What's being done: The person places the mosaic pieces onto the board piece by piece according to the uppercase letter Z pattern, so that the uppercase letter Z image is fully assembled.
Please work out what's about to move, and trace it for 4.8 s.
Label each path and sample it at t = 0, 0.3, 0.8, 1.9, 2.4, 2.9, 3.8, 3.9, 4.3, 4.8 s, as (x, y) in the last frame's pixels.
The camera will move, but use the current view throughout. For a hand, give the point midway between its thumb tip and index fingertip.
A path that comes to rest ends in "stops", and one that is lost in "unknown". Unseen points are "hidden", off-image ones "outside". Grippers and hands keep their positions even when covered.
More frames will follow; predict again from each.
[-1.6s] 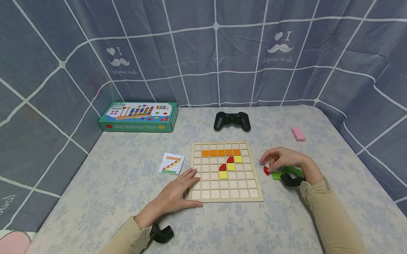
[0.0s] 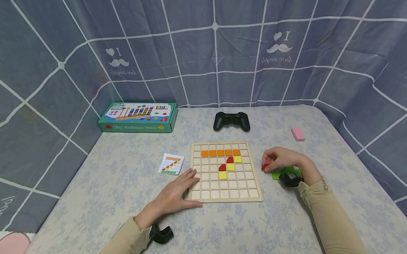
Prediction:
red quarter-circle tile: (265, 167) (251, 161) (223, 166) (214, 176) stops
right hand: (263, 169) (250, 161) (222, 163) (214, 171) (238, 162) (264, 149) (303, 152) (305, 156) (307, 169) (307, 182)

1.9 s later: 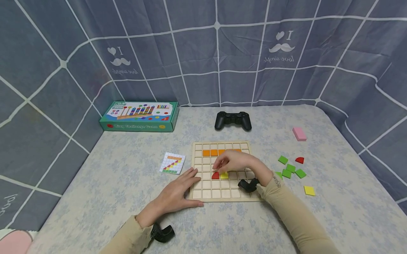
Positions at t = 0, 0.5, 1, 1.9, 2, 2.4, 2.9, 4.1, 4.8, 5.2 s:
yellow square tile: (310, 190) (310, 190) (310, 190) (310, 190) (310, 190) (310, 190) (310, 190) (309, 190) (307, 184) (266, 167)
right hand: (215, 171) (240, 161) (266, 149) (305, 153) (307, 156) (309, 169) (308, 183) (309, 188) (308, 184) (266, 167)

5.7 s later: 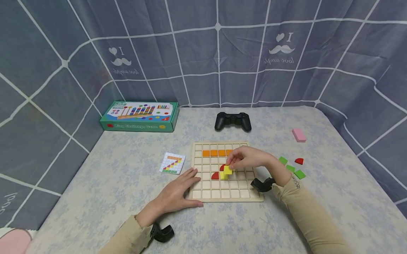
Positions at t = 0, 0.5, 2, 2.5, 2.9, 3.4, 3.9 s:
yellow square tile: (228, 170) (216, 179) (215, 184) stops
right hand: (227, 168) (215, 176) (277, 138) (300, 140) (304, 146) (304, 151) (303, 155)

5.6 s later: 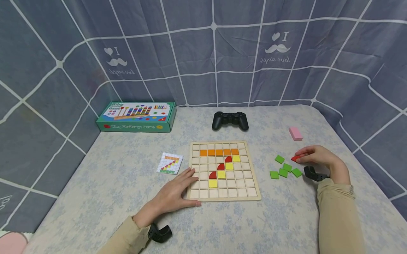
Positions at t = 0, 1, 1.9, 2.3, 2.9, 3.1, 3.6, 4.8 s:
red quarter-circle tile: (296, 158) (236, 159) (204, 184) stops
right hand: (295, 158) (235, 156) (203, 180) (211, 164) (261, 142) (272, 144) (279, 149) (278, 158)

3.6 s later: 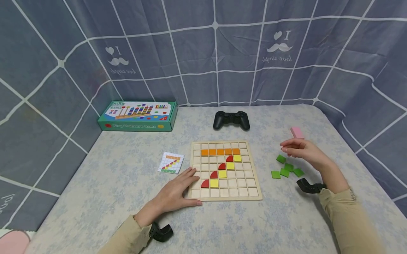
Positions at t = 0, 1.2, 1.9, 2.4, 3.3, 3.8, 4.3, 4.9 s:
green square tile: (281, 159) (281, 158) (275, 159) (239, 168) (205, 191) stops
right hand: (281, 148) (280, 157) (274, 158) (238, 166) (202, 189) (217, 172) (259, 153) (288, 149)

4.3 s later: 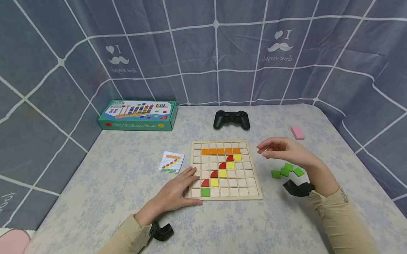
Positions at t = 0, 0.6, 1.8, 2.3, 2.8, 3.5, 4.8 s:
green square tile: (289, 167) (289, 167) (289, 167) (289, 166) (288, 166) (269, 160) (215, 192)
right hand: (260, 152) (289, 149) (289, 162) (288, 164) (287, 165) (269, 161) (214, 189)

